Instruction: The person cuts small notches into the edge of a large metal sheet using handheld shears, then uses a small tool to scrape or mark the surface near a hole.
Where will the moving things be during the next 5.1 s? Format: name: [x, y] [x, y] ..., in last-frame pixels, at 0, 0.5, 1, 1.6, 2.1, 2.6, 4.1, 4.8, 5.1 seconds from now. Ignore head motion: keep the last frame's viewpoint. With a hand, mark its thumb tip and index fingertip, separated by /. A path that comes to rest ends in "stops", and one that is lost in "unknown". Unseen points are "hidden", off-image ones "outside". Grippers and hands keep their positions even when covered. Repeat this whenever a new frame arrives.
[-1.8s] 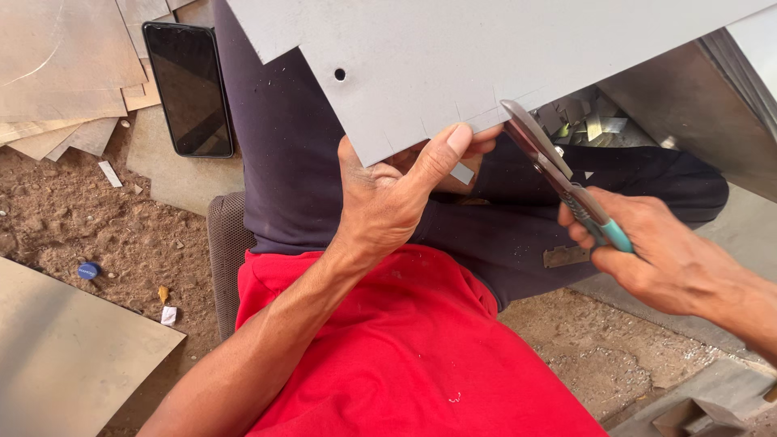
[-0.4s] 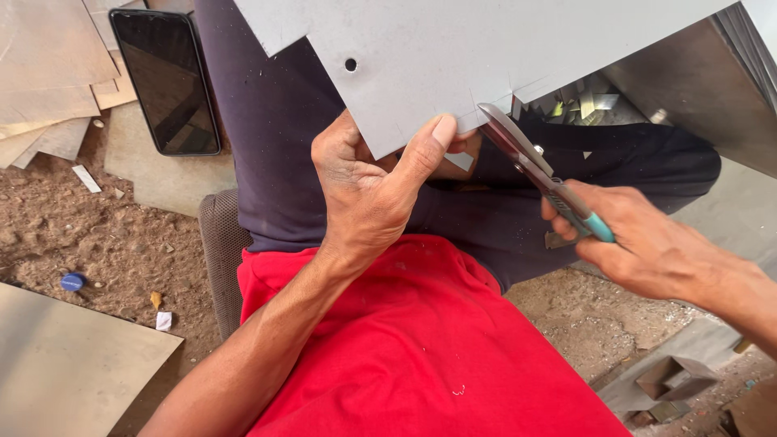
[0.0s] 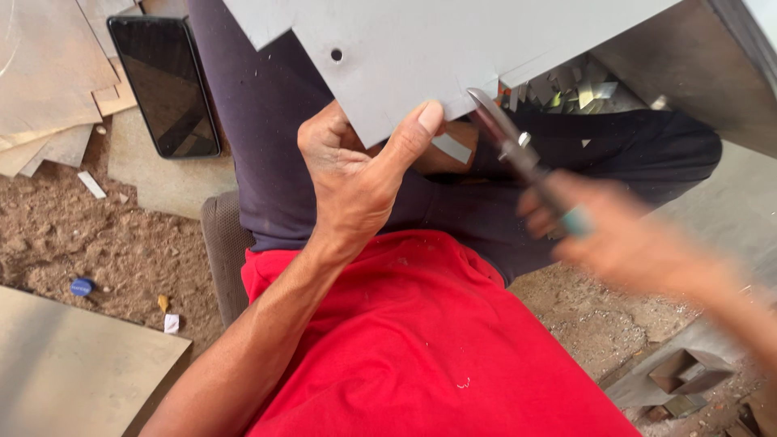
large gray metal sheet: [437, 42] [416, 44] [461, 28] outside [749, 149] [729, 209] [693, 91] [695, 78] [688, 75]
teal-handled metal shears: [523, 161] [491, 159] [461, 186] [452, 264] [488, 278] stops
small brown notched marking plate: [581, 226] [581, 226] [581, 226] [581, 226] [581, 226] hidden [702, 290] [632, 259] [673, 314]
left hand: [430, 113]/[428, 111] [429, 116]/[424, 118] [409, 124]/[401, 107] outside outside outside [618, 192]/[676, 211] [615, 210]/[687, 212] [617, 192]/[676, 206]
right hand: [557, 247]/[522, 207] [505, 231]/[492, 218] [484, 260]/[466, 239] [478, 322]/[482, 301] [514, 231]/[482, 188] [570, 309]/[565, 305] [681, 281]/[696, 283] [631, 256]/[624, 254] [683, 308]/[670, 290]

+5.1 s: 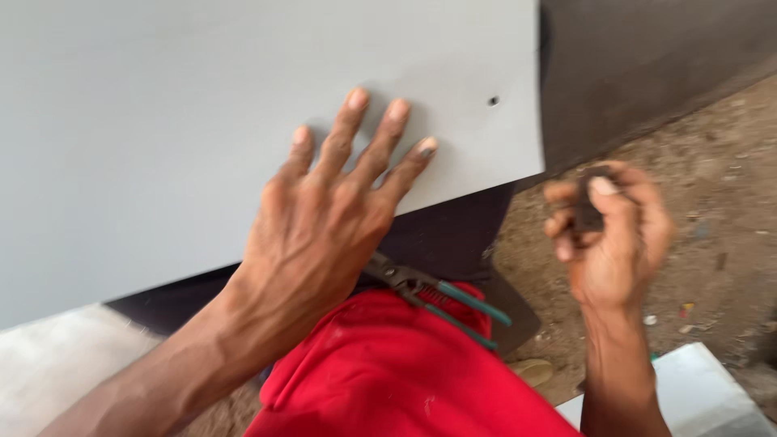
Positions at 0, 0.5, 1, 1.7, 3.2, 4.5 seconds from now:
large gray metal sheet: [231, 121] [248, 127] [250, 127] [177, 172] [62, 225] [104, 123]
teal-handled metal shears: [413, 284] [413, 284] [413, 284] [389, 283] [230, 258] [269, 188]
small brown notched marking plate: [590, 200] [584, 179] [578, 158] hidden [457, 162] [457, 162]
left hand: [356, 196]/[423, 139] [379, 201]/[430, 138] [352, 194]/[424, 152] [319, 209]/[337, 196] [144, 298]/[152, 284] [245, 190]/[249, 176]
right hand: [609, 174]/[585, 161] [448, 208]/[458, 212] [579, 150]/[581, 145] [449, 300]/[456, 279] [395, 271]/[382, 263] [317, 278]/[315, 265]

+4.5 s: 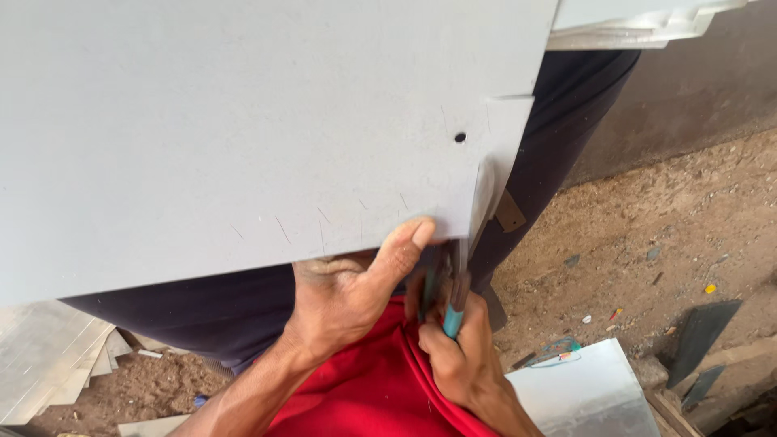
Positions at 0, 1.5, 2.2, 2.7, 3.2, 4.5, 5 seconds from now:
large gray metal sheet: [261, 127] [333, 125] [472, 92] [428, 96] [192, 229] [189, 257] [216, 181]
teal-handled metal shears: [461, 255] [616, 281] [625, 254] [619, 247] [485, 334] [345, 386] [507, 300]
left hand: [415, 241]/[418, 225] [479, 256]/[473, 222] [595, 193]/[586, 179] [584, 191]/[579, 174] [275, 320]/[270, 308] [278, 385]/[257, 357] [379, 255]/[373, 229]
right hand: [435, 327]/[422, 307] [547, 322]/[529, 309] [540, 321]/[541, 313] [530, 308]/[516, 302] [534, 363]/[506, 326] [459, 352]/[453, 327] [500, 358]/[472, 319]

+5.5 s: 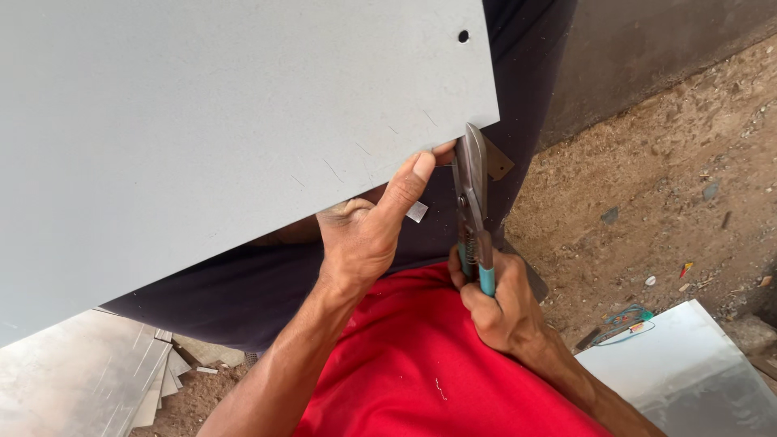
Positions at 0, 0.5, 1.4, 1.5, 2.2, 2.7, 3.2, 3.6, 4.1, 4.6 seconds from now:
large gray metal sheet: [218, 121] [160, 132] [241, 97] [242, 92] [223, 102] [215, 111] [150, 130] [158, 147] [131, 161] [139, 166]
teal-handled metal shears: [474, 212] [474, 218] [472, 199] [486, 198] [536, 178] [453, 195] [499, 255] [494, 244] [509, 217] [425, 212]
left hand: [427, 165]/[434, 146] [352, 180]/[363, 168] [446, 141]/[447, 128] [445, 135]/[450, 121] [413, 147]/[415, 133] [435, 138]/[430, 116] [519, 75]/[498, 75] [520, 79]/[518, 60] [84, 271]/[111, 286] [225, 198]/[256, 175]
right hand: [469, 287]/[459, 273] [506, 297]/[488, 266] [448, 303]/[439, 281] [467, 287]/[465, 274] [589, 245]/[586, 242] [429, 301]/[426, 280] [484, 292]/[480, 279] [490, 287]/[483, 279] [500, 292]/[487, 281] [477, 289]/[447, 250]

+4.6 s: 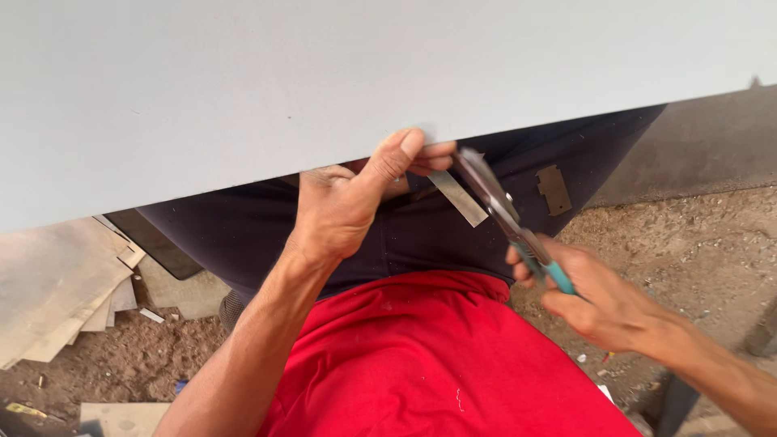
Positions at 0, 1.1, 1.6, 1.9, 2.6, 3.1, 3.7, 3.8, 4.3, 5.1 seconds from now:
large gray metal sheet: [340, 79] [324, 55] [323, 60] [310, 77] [241, 145] [200, 210] [174, 181] [178, 173] [201, 152] [180, 150]
teal-handled metal shears: [510, 223] [519, 204] [536, 185] [589, 223] [604, 212] [450, 250] [476, 210] [476, 212] [440, 240] [476, 272]
left hand: [414, 140]/[426, 132] [524, 120]/[525, 101] [548, 122]/[549, 103] [647, 112]/[609, 149] outside/[3, 315] [240, 271]/[257, 246] [250, 246]/[270, 231] [251, 233]/[269, 221] [390, 218]/[397, 183] [416, 160]/[425, 186]
right hand: [546, 303]/[513, 263] [479, 300]/[467, 265] [500, 270]/[506, 261] [573, 297]/[575, 274] [538, 282]/[524, 267] [495, 330]/[439, 286] [528, 265]/[525, 256] [529, 272]/[520, 253] [402, 345]/[395, 311] [487, 330]/[480, 318]

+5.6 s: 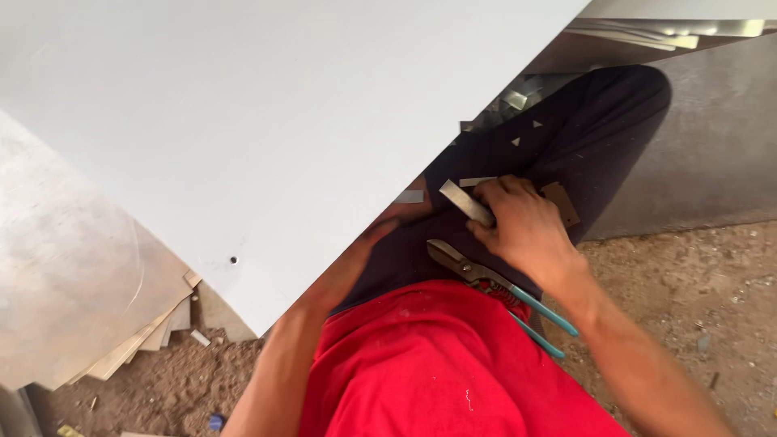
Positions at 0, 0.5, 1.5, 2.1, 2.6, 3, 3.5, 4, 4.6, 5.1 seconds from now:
large gray metal sheet: [267, 115] [290, 121] [419, 67] [416, 57] [416, 42] [415, 40] [429, 41] [430, 41] [513, 70] [532, 104]
teal-handled metal shears: [486, 280] [486, 280] [486, 280] [486, 280] [486, 280] [486, 280] [486, 280] [486, 280] [582, 325] [580, 274]
small brown notched marking plate: [561, 204] [561, 204] [553, 191] [626, 170] [564, 179] [565, 201] [619, 151] [572, 260] hidden hidden
left hand: [377, 216]/[376, 199] [200, 221]/[205, 232] [503, 185]/[500, 214] [502, 185]/[499, 211] [522, 178]/[511, 202] [510, 196]/[508, 219] [533, 193]/[526, 224] [492, 211]/[479, 210] [611, 208]/[604, 204] [622, 205]/[615, 205]
right hand: [471, 217]/[478, 184] [432, 190]/[428, 167] [605, 198]/[588, 194] [676, 180]/[647, 162] [600, 188]/[584, 189] [603, 215]/[591, 208] [649, 160]/[642, 156] [550, 310]/[549, 287] [548, 357]/[541, 338] [575, 335]/[558, 314]

